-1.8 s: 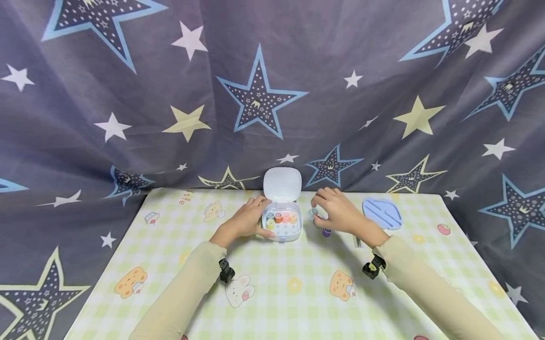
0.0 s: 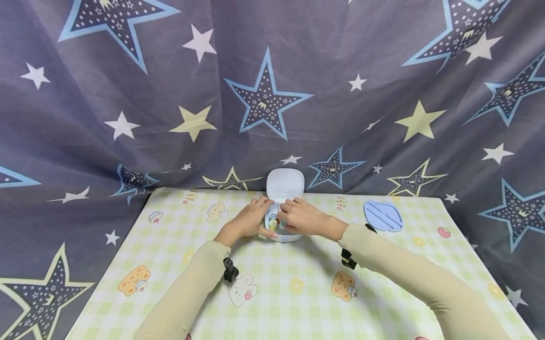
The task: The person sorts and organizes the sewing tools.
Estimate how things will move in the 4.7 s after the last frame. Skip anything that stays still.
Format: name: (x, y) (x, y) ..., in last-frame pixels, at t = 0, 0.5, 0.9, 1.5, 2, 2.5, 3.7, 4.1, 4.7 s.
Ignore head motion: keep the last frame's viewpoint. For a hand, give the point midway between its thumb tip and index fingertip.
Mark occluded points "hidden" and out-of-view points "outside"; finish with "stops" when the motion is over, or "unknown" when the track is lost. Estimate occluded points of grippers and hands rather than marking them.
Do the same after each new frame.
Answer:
right hand: (276, 223) (276, 223) (275, 223) (275, 223) (274, 223) (273, 223) (273, 222) (285, 208) (314, 212)

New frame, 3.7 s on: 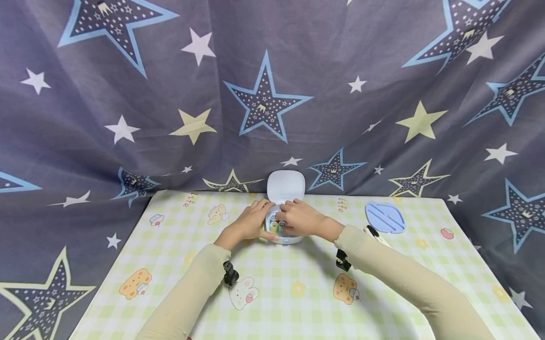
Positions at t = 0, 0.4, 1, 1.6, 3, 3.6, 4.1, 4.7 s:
right hand: (274, 224) (285, 210) (314, 214) (324, 230) (321, 234) (324, 237) (324, 236) (319, 232)

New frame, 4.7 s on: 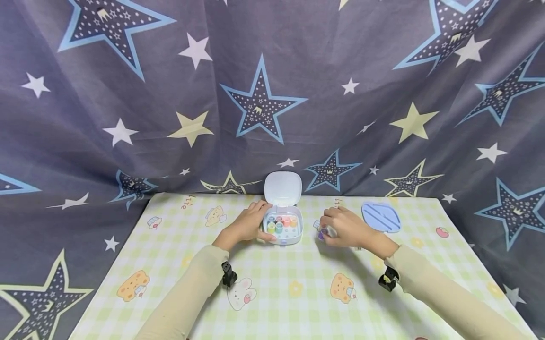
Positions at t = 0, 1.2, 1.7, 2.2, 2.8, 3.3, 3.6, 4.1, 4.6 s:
purple thread spool: (322, 235) (297, 223) (292, 223) (288, 224) stops
right hand: (316, 231) (291, 219) (287, 219) (281, 221) (279, 222) stops

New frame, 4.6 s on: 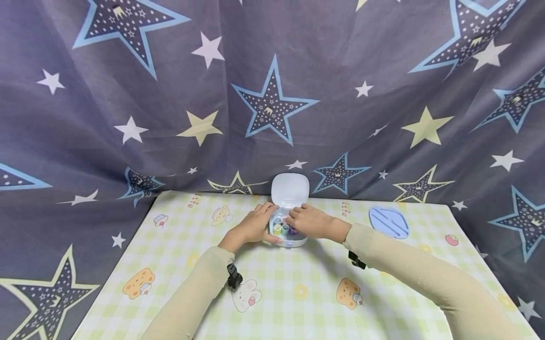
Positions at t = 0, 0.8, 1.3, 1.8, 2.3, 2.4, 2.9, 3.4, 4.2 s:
right hand: (283, 226) (282, 225) (286, 223) (302, 210) (320, 215) (321, 218) (323, 226) stops

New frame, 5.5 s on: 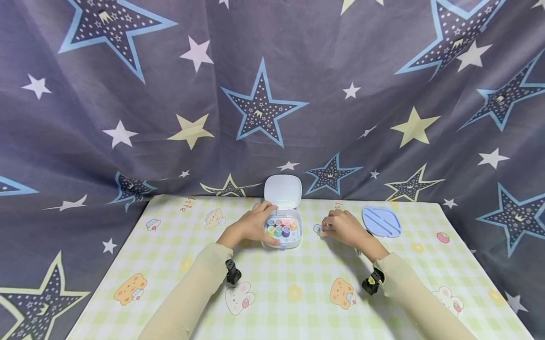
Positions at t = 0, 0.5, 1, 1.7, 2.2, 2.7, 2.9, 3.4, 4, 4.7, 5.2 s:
gray thread spool: (328, 227) (328, 226) (318, 224) (304, 224) (299, 223) (296, 226) (294, 228) stops
right hand: (315, 231) (314, 229) (305, 224) (295, 223) (292, 224) (289, 228) stops

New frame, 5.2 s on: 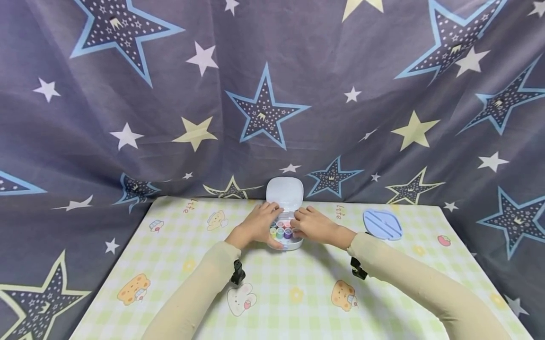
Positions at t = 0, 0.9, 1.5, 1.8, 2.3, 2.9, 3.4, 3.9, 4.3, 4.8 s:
right hand: (287, 231) (288, 230) (288, 230) (291, 223) (327, 201) (370, 208) (376, 221) (379, 226) stops

